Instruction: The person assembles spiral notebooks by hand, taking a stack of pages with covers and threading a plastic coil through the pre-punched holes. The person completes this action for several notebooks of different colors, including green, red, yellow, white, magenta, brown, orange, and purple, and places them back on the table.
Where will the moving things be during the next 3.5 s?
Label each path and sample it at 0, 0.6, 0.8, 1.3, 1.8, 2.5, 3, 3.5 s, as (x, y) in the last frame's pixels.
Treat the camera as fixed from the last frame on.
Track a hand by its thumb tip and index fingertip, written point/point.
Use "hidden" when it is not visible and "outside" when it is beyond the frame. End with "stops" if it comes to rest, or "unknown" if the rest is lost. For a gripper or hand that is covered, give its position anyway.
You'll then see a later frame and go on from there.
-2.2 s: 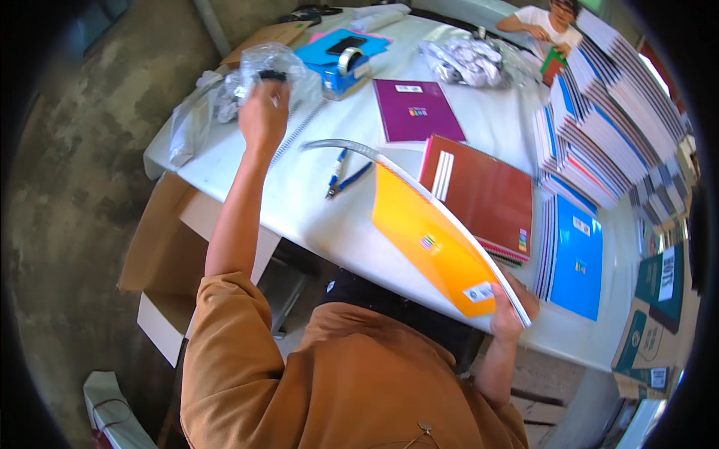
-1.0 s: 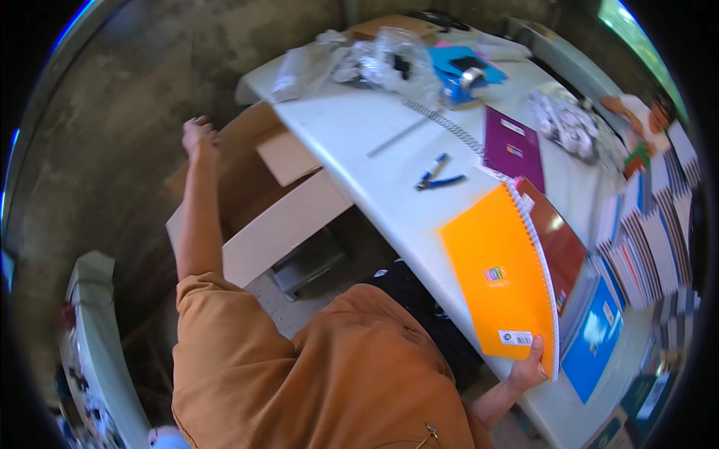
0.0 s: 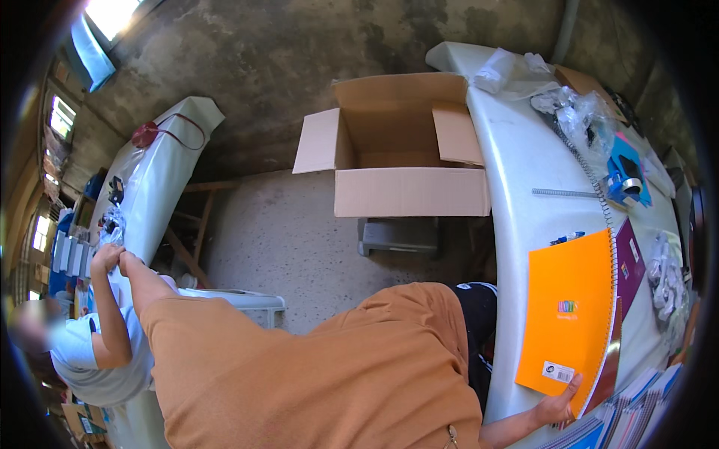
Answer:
orange notebook: (570, 314) (570, 331) (568, 349) (561, 355) (564, 342) (560, 344) (578, 337) (591, 321)
spiral binding coil: (606, 211) (602, 246) (619, 283) (609, 289) (595, 248) (596, 293) (600, 299) (606, 332)
left hand: (127, 231)/(133, 237) (497, 157)/(515, 147) (624, 293)/(625, 284) (591, 311)/(639, 250) (530, 333)/(586, 313) (544, 335)/(609, 293) (533, 362)/(579, 352) (519, 396)/(572, 389)
right hand: (579, 379)/(588, 372) (569, 391)/(580, 387) (560, 396)/(573, 392) (546, 386)/(567, 381) (544, 382)/(566, 374) (540, 368)/(566, 360) (554, 365)/(585, 360) (560, 360)/(590, 358)

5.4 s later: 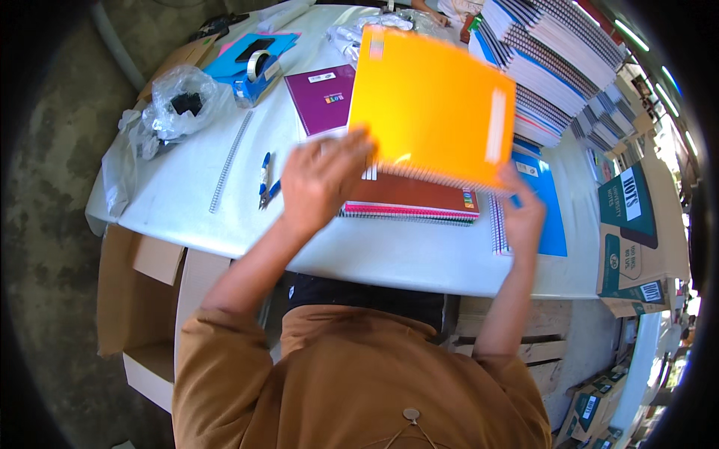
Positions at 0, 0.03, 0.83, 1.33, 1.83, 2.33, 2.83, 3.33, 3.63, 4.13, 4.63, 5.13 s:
orange notebook: (433, 109) (425, 125) (409, 169) (399, 173) stops
purple notebook: (322, 99) (322, 99) (322, 99) (322, 99) (337, 97) (337, 89) (462, 237) (500, 272) (488, 283) (483, 293) (415, 298) (423, 233)
spiral binding coil: (433, 176) (422, 193) (406, 213) (388, 219) (394, 221) (388, 224) stops
clear plastic cover sheet: (323, 132) (323, 132) (323, 132) (323, 132) (323, 132) (323, 132) (323, 132) (335, 101) (339, 100) (310, 38) (446, 274) (400, 206)
left hand: (359, 167)/(363, 151) (359, 184)/(362, 168) (342, 175)/(345, 188) (306, 122)/(291, 126) (314, 122)/(291, 121) (311, 103)/(297, 98) (322, 214)/(311, 212) (329, 105)/(292, 111) (344, 122)/(304, 120) (309, 71)/(305, 66) (293, 341)/(331, 268) (325, 251)/(325, 225)
right hand: (501, 196)/(499, 174) (490, 206)/(488, 184) (495, 190)/(480, 181) (483, 203)/(476, 192) (469, 210)/(479, 198) (459, 234)/(492, 224) (520, 181)/(566, 154) (558, 320)/(568, 307) (558, 329)/(567, 321) (558, 325)/(567, 318) (523, 269)/(519, 252) (485, 248)/(510, 223)

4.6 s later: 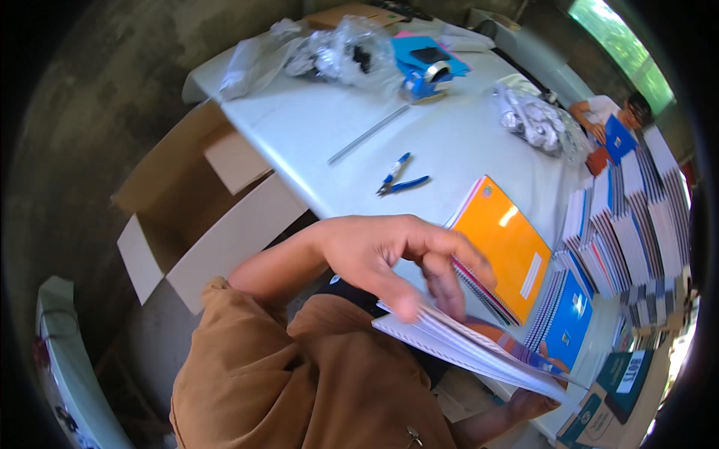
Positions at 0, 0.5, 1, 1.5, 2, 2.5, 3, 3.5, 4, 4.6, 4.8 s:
purple notebook: (472, 350) (494, 305) (475, 294) stops
spiral binding coil: (368, 134) (368, 134) (368, 134) (377, 127) (364, 146) (409, 199) (410, 202) (369, 213) (399, 202) (347, 144) (356, 162)
clear plastic cover sheet: (506, 346) (491, 274) hidden hidden hidden hidden hidden hidden hidden hidden hidden
left hand: (418, 334)/(477, 294) (425, 270)/(442, 251) (410, 265)/(418, 260) (360, 154)/(363, 139) (356, 174)/(364, 167) (432, 198)/(415, 208) (447, 204)/(427, 216) (445, 175)/(419, 204) (465, 200)/(436, 213) (342, 157)/(365, 147) (348, 163)/(366, 163)
right hand: (544, 376)/(548, 362) (523, 345)/(549, 337) (519, 334)/(532, 328) (505, 332)/(517, 320) (509, 335)/(522, 327) (510, 334)/(521, 324) (513, 334)/(519, 325) (516, 347)/(520, 338) (514, 338)/(518, 327) stops

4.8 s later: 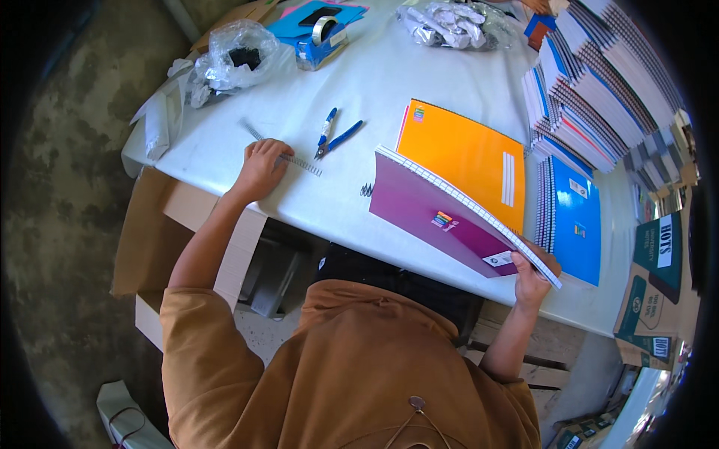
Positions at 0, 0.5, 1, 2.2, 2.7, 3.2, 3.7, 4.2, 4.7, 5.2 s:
purple notebook: (453, 218) (451, 215) (450, 223) (442, 224) (434, 233) (430, 248) (433, 262) (449, 259) (445, 241) (462, 238)
spiral binding coil: (279, 153) (317, 162) (295, 179) (343, 117) (335, 132) (324, 131) (350, 153) (396, 170) (422, 189) (480, 194)
left hand: (270, 158)/(287, 148) (354, 150)/(346, 164) (362, 137)/(355, 156) (377, 172)/(392, 117) (391, 269)/(392, 185) (397, 231)/(362, 140) (390, 251)/(338, 156) (420, 274)/(410, 198) (422, 323)/(447, 263) (448, 322)/(478, 257)
right hand: (510, 253)/(518, 239) (511, 251)/(520, 236) (527, 282)/(514, 250) (494, 264)/(494, 244) (481, 276)/(484, 256) (468, 278)/(473, 259) (460, 290)/(467, 269) (464, 281)/(477, 259) (469, 281)/(488, 255) (473, 283)/(498, 257)

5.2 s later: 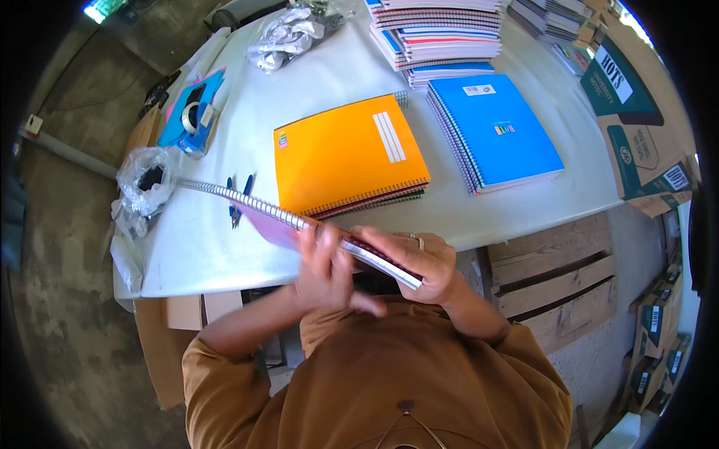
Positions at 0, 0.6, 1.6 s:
purple notebook: (326, 238) (313, 247) (352, 268)
spiral binding coil: (270, 209) (293, 213) (287, 240)
left hand: (384, 311)/(343, 248) (401, 314)/(365, 231) (381, 290)/(332, 221)
right hand: (376, 267)/(367, 235) (388, 262)/(399, 200) (351, 267)/(333, 241)

